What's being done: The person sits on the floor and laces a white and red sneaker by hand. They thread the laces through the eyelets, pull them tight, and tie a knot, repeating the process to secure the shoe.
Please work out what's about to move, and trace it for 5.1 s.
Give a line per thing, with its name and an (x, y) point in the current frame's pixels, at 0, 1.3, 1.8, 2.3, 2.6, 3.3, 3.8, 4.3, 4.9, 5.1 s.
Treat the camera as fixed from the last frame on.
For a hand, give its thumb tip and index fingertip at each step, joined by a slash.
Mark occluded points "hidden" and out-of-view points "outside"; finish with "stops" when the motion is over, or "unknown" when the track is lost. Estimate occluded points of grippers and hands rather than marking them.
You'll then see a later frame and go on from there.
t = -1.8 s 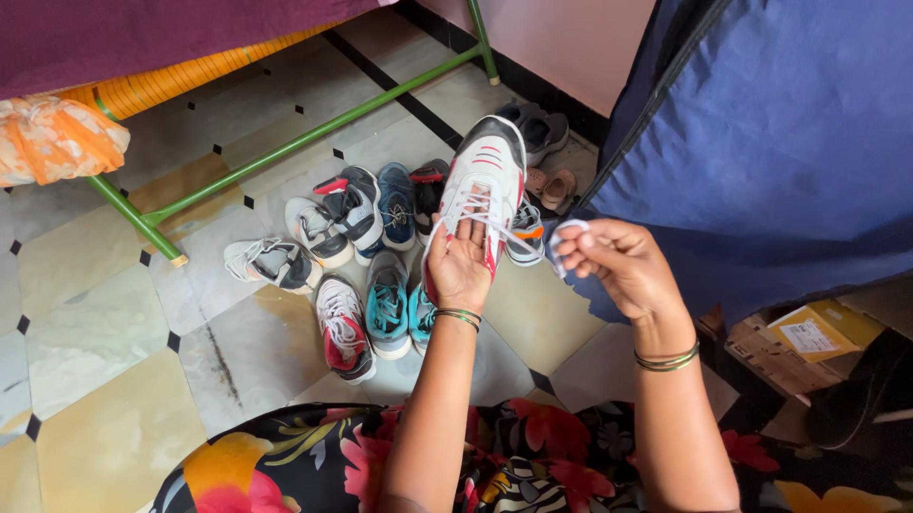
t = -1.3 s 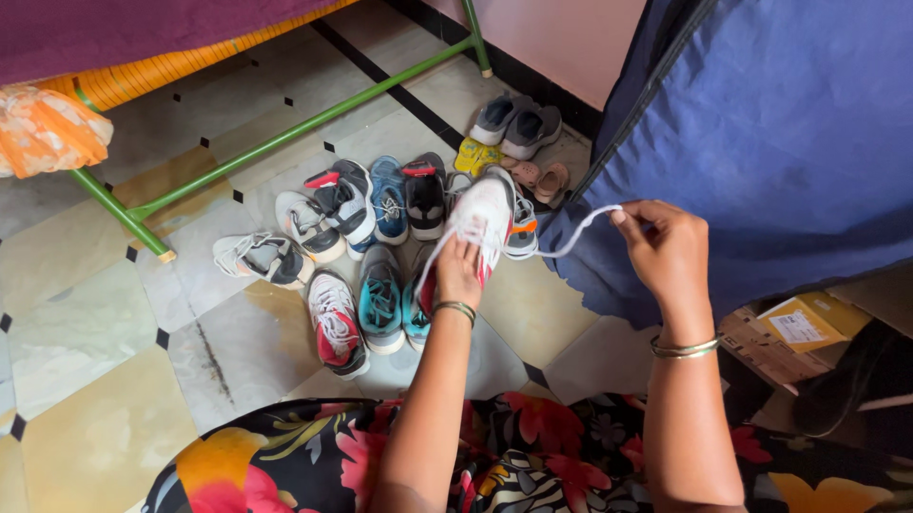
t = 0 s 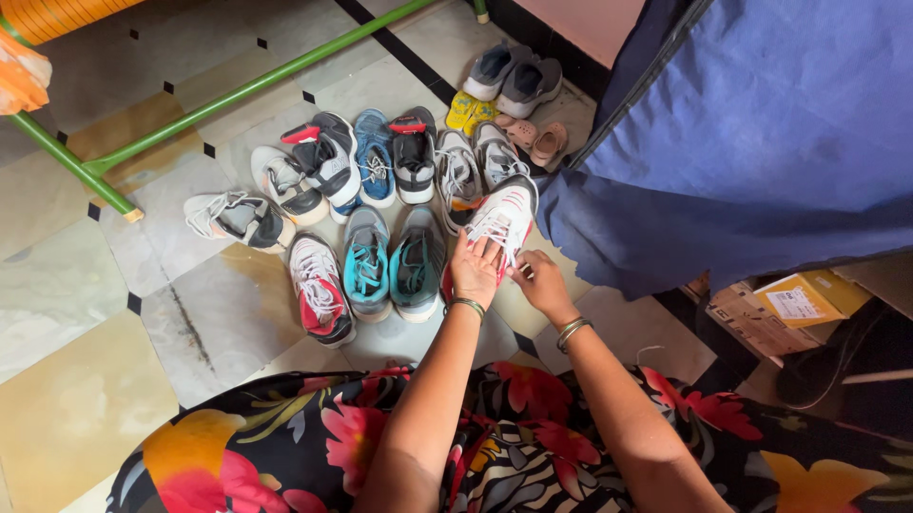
white and red sneaker with white laces: (494, 239) (473, 280) (473, 280) (473, 280) (473, 280) (473, 280) (485, 275) (477, 271) (547, 196) (566, 203)
left hand: (459, 233)/(482, 224) (543, 240)/(540, 240) (526, 236)/(526, 240) (525, 230)/(523, 234) (526, 234)/(522, 236) (527, 229)/(533, 231) (492, 240)/(486, 243) (495, 272)/(484, 264) (542, 216)/(536, 201) (556, 218)/(550, 201)
right hand: (509, 272)/(517, 264) (545, 237)/(551, 232) (532, 236)/(538, 232) (534, 233)/(538, 239) (534, 235)/(543, 231) (535, 237)/(532, 227) (579, 219)/(576, 220) (552, 251)/(549, 247) (569, 205)/(571, 202) (578, 209)/(588, 202)

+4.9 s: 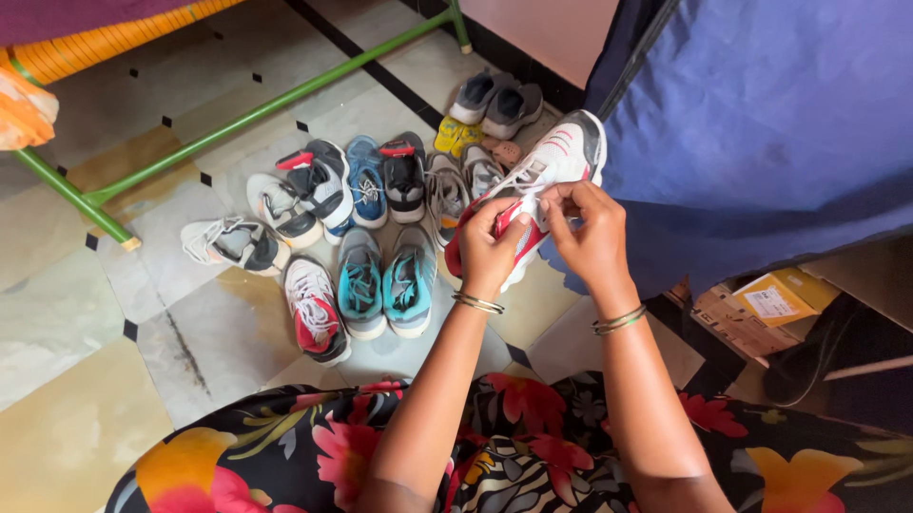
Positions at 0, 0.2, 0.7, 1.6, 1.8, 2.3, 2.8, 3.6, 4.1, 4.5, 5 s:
white and red sneaker with white laces: (528, 194) (543, 196) (550, 195) (534, 192) (531, 208) (570, 186) (578, 194) (534, 228) (528, 238) (510, 286) (504, 268)
left hand: (526, 217)/(520, 204) (538, 216)/(532, 202) (543, 219)/(541, 201) (534, 215)/(537, 195) (531, 222)/(545, 199) (582, 246)/(584, 232) (574, 221)/(573, 225) (542, 234)/(532, 231) (527, 238)/(547, 196) (506, 239)/(515, 224) (493, 232)/(489, 209)
right hand: (549, 204)/(551, 201) (556, 204)/(564, 198) (563, 211)/(569, 199) (557, 201)/(561, 185) (555, 211)/(554, 186) (601, 212)/(610, 217) (601, 209)/(609, 218) (564, 235)/(556, 230) (555, 234)/(552, 228) (515, 246)/(514, 232) (520, 236)/(514, 220)

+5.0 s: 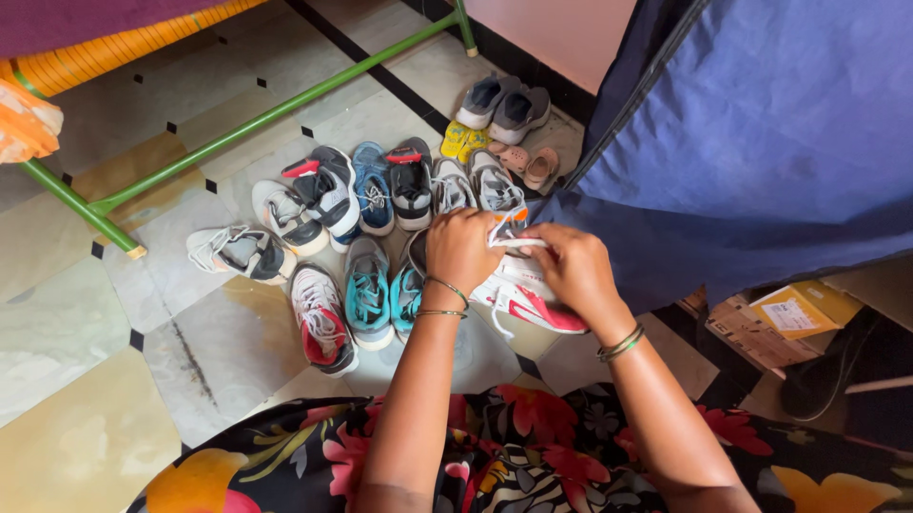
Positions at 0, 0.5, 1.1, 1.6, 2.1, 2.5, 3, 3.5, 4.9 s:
white and red sneaker with white laces: (511, 282) (513, 282) (516, 274) (514, 253) (509, 242) (499, 226) (505, 225) (511, 232) (505, 219)
left hand: (500, 244)/(495, 221) (519, 249)/(516, 233) (523, 240)/(519, 232) (536, 220)/(536, 219) (531, 226)/(528, 223) (533, 218)/(527, 219) (527, 218)/(521, 220) (517, 226)/(511, 222) (542, 221)/(536, 216)
right hand: (527, 248)/(521, 232) (533, 247)/(531, 236) (537, 241)/(538, 234) (552, 226)/(544, 222) (547, 219)/(542, 216) (543, 219)/(541, 211) (536, 221)/(542, 216) (541, 219)/(542, 214) (549, 219)/(546, 212)

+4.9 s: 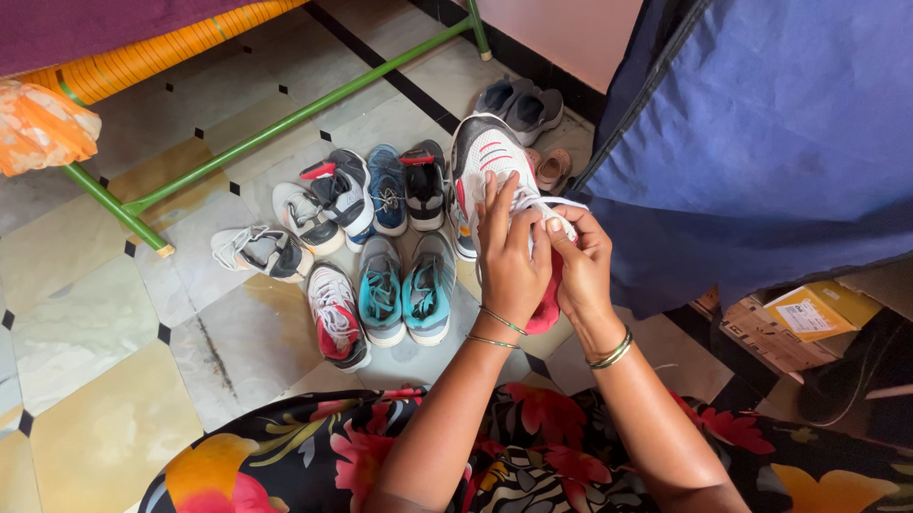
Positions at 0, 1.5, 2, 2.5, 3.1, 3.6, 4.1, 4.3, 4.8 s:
white and red sneaker with white laces: (508, 219) (511, 222) (523, 224) (552, 211) (545, 214) (533, 263) (530, 309) (526, 306) (524, 306)
left hand: (543, 222)/(537, 216) (532, 223)/(525, 220) (519, 228)/(518, 222) (525, 221)/(523, 223) (566, 271)/(561, 272) (523, 287)/(504, 272) (515, 311)/(508, 309) (523, 322)/(519, 292) (510, 316)/(508, 290)
right hand: (552, 221)/(549, 214) (545, 226)/(544, 216) (559, 219)/(562, 207) (581, 205)/(587, 196) (578, 212)/(583, 203) (559, 257)/(562, 254) (537, 304)/(553, 310) (540, 306)/(552, 310) (535, 326)/(540, 328)

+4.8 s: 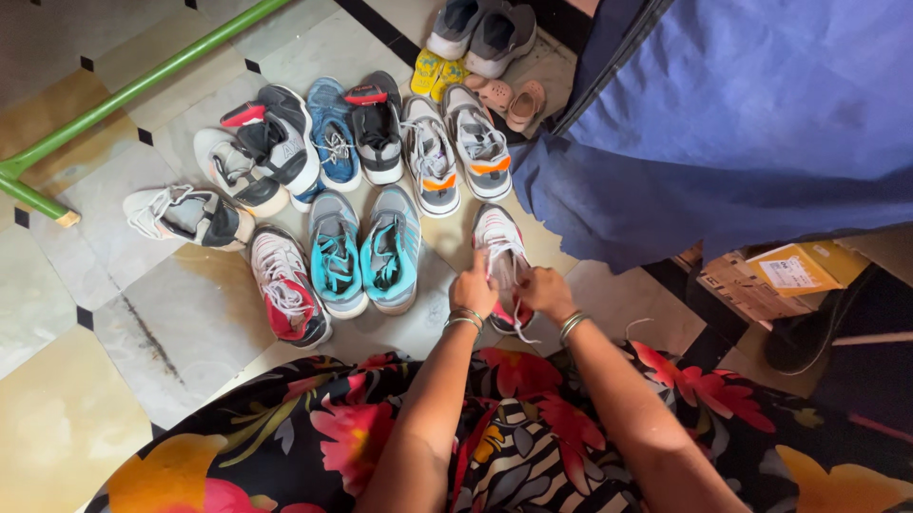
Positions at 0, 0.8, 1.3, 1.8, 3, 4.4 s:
white and red sneaker with white laces: (504, 268) (496, 282) (498, 280) (495, 277) (543, 179) (549, 217)
left hand: (490, 279)/(486, 251) (460, 254)/(449, 263) (458, 253)/(448, 263) (492, 283)/(465, 249) (519, 212)/(498, 171) (391, 193)/(413, 192)
right hand: (516, 289)/(521, 290) (544, 293)/(540, 296) (544, 305)/(548, 303) (505, 283)/(506, 258) (566, 202)/(579, 202) (589, 196)/(589, 186)

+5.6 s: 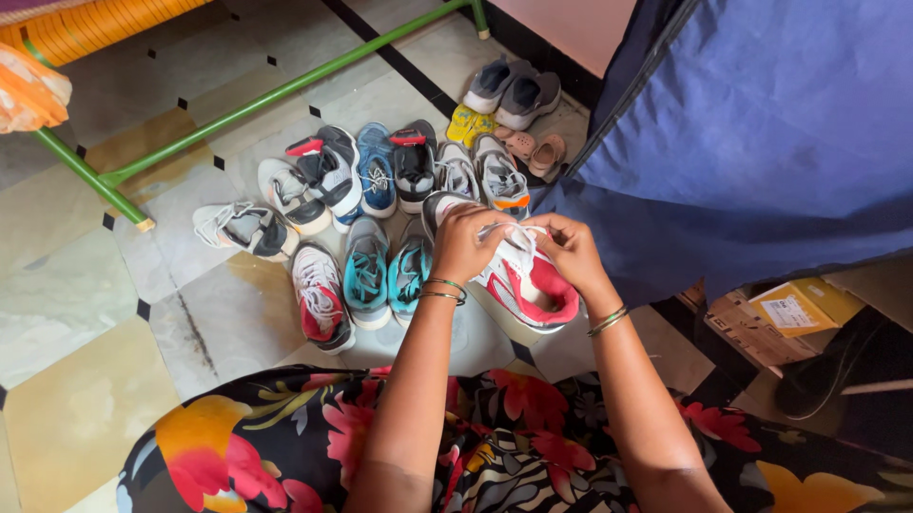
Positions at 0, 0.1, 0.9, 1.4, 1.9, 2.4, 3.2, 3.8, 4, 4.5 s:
white and red sneaker with white laces: (506, 265) (505, 266) (511, 270) (511, 273) (524, 255) (521, 253) (527, 222) (518, 228) stops
left hand: (508, 230)/(506, 223) (507, 229)/(505, 223) (510, 240)/(506, 238) (512, 243)/(509, 239) (419, 164)/(430, 165) (488, 177)/(485, 173) (480, 162)/(493, 152) (524, 187)/(534, 171) (505, 204)/(512, 190) (511, 191)/(512, 183)
right hand: (531, 234)/(522, 228) (529, 235)/(520, 227) (562, 201)/(552, 215) (535, 262)/(533, 253) (549, 229)/(547, 230) (547, 219)/(543, 225) (566, 202)/(560, 205) (547, 206)/(543, 209) stops

